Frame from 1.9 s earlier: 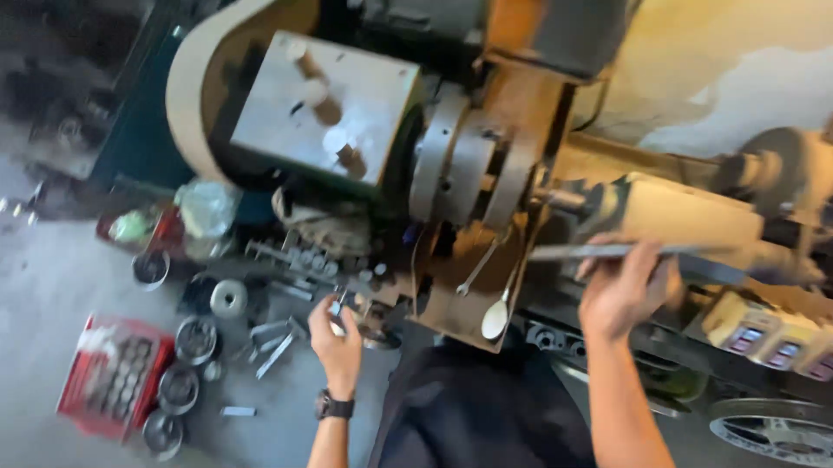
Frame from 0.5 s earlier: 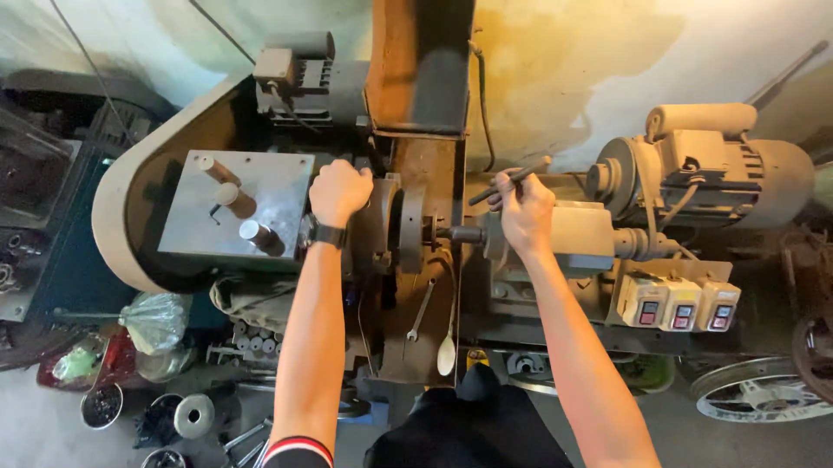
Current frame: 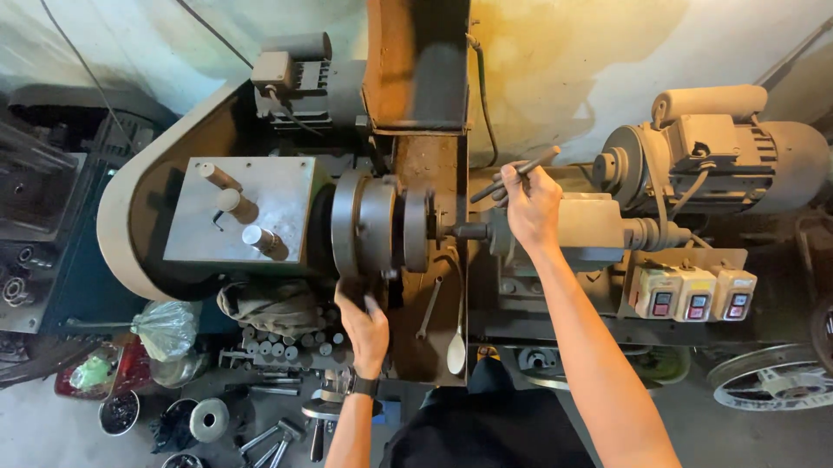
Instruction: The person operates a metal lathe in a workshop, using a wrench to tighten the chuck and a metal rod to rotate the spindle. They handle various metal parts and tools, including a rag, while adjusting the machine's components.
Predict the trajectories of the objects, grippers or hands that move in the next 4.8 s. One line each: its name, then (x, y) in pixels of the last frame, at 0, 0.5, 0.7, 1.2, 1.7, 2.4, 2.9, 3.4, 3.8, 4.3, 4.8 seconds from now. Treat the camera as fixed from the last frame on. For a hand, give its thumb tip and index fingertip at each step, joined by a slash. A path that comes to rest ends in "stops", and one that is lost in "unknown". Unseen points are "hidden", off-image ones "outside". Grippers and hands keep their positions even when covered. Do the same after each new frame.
metal T-handle chuck wrench: (515, 175) (522, 175) (523, 176) (506, 155) (491, 136) (498, 163) (504, 159) (508, 163) (526, 166) (399, 355) (468, 314)
metal handwheel with crank handle: (329, 409) (329, 409) (329, 409) (329, 409) (329, 409) (329, 409) (329, 409) (329, 409) (329, 409) (300, 404) (323, 410)
left hand: (370, 289)/(339, 271) (358, 218)/(330, 198) (359, 255)/(317, 237) (372, 165)/(353, 175) (375, 170)/(352, 180) (366, 263)/(334, 245) (360, 246)/(334, 228) (367, 180)/(343, 167) (352, 294)/(333, 275) (294, 391)/(292, 403) (293, 379)/(269, 391)
right hand: (506, 166)/(504, 173) (514, 166)/(510, 173) (517, 168)/(512, 173) (506, 143)/(494, 149) (481, 125)/(479, 129) (488, 154)/(491, 160) (499, 149)/(497, 162) (504, 148)/(501, 166) (533, 155)/(529, 169) (402, 344)/(390, 357) (477, 301)/(459, 305)

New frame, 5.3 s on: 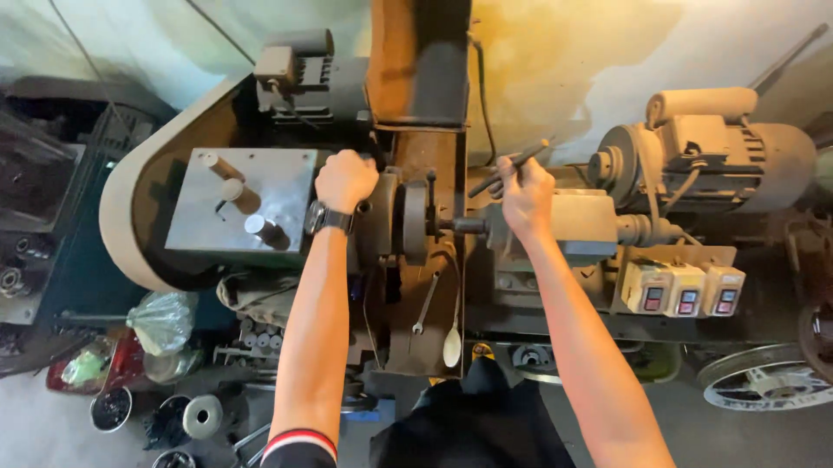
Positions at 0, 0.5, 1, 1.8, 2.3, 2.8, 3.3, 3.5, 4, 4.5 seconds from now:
metal T-handle chuck wrench: (510, 169) (505, 174) (509, 171) (397, 342) (521, 260) (523, 175) (520, 175) (521, 178) (522, 180) (470, 139)
round steel lathe chuck: (389, 217) (381, 226) (385, 218) (371, 220) (371, 220) (393, 216) (386, 216) (390, 220) (387, 220) (393, 227)
metal handwheel with crank handle: (353, 402) (353, 402) (353, 402) (316, 398) (342, 375) stops
left hand: (375, 160)/(352, 167) (370, 286)/(344, 269) (364, 188)/(348, 186) (294, 391)/(293, 403) (295, 357)/(282, 355) (373, 163)/(354, 168) (372, 277)/(344, 261) (372, 197)/(346, 175) (371, 199)/(341, 176) (374, 171)/(355, 182)
right hand: (505, 158)/(503, 165) (499, 161)/(495, 172) (505, 159)/(501, 169) (395, 336)/(387, 345) (530, 250)/(519, 245) (516, 166)/(515, 170) (513, 168)/(511, 175) (514, 170)/(512, 174) (519, 170)/(513, 176) (469, 130)/(463, 136)

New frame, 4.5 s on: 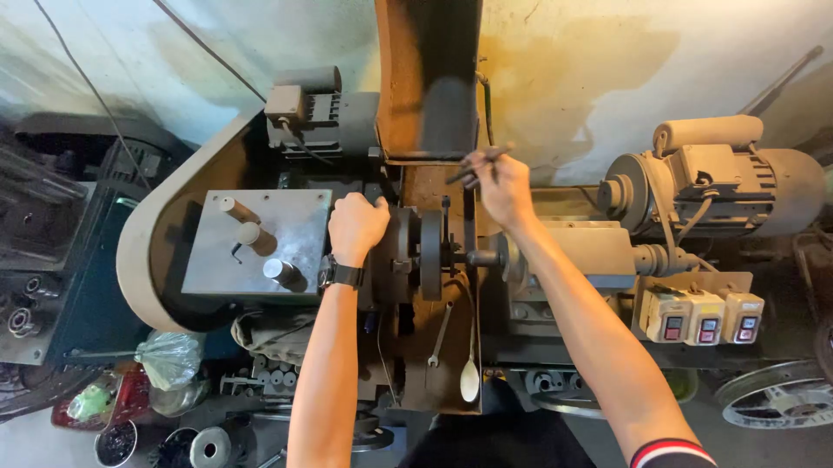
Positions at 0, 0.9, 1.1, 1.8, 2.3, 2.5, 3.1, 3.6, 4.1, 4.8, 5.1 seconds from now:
metal T-handle chuck wrench: (479, 166) (505, 197) (505, 199) (509, 192) (512, 194) (525, 199) (403, 402) (565, 236) (503, 206) stops
round steel lathe chuck: (401, 254) (394, 248) (400, 247) (393, 246) (391, 245) (376, 257) (376, 257) (376, 257) (392, 248) (389, 255) (386, 252)
metal handwheel with crank handle: (366, 438) (366, 438) (366, 438) (366, 438) (366, 438) (366, 438) (305, 439) (398, 385) stops
left hand: (383, 198)/(362, 209) (381, 304)/(354, 287) (385, 280)/(349, 264) (380, 296)/(345, 279) (372, 265)/(344, 245) (355, 347)/(338, 331) (287, 438)/(292, 446) (308, 389)/(294, 380) (369, 199)/(350, 209) (369, 221)/(344, 202) (369, 267)/(346, 250)
right hand: (478, 159)/(471, 164) (499, 186)/(500, 194) (497, 187)/(499, 196) (506, 178)/(503, 196) (511, 178)/(507, 198) (542, 191)/(525, 201) (406, 390)/(393, 403) (549, 237)/(545, 227) (493, 208)/(498, 207) (496, 205)/(497, 204) (498, 203)/(499, 202)

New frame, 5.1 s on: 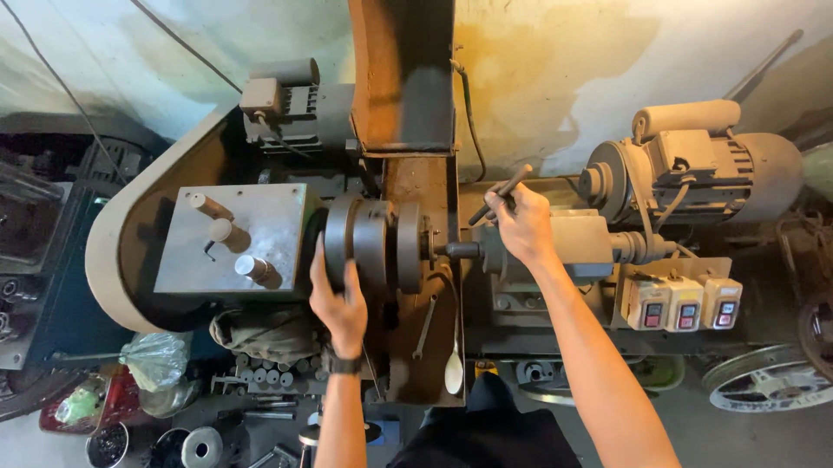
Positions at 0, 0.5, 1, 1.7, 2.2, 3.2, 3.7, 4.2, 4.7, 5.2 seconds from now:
metal T-handle chuck wrench: (501, 195) (512, 189) (431, 168) (488, 170) (500, 191) (504, 187) (535, 226) (387, 374) (529, 267) (492, 213)
round steel lathe chuck: (372, 247) (383, 253) (389, 249) (376, 242) (377, 246) (387, 246) (368, 243) (368, 243) (368, 243) (380, 247)
metal handwheel with crank handle: (315, 436) (315, 436) (315, 436) (315, 436) (315, 436) (315, 436) (315, 436) (303, 419) (359, 433) (359, 433)
left hand: (355, 263)/(330, 246) (357, 204)/(336, 198) (367, 194)/(342, 209) (354, 198)/(334, 204) (359, 283)/(324, 270) (368, 192)/(342, 186) (334, 336)/(315, 323) (308, 414)/(274, 418) (341, 382)/(323, 367) (354, 204)/(333, 206)
right hand: (490, 195)/(491, 194) (500, 180)/(497, 184) (418, 172)/(433, 185) (474, 169)/(475, 172) (490, 186)/(491, 190) (495, 180)/(494, 189) (542, 223)/(532, 223) (380, 373)/(373, 376) (521, 260)/(515, 257) (480, 211)/(482, 209)

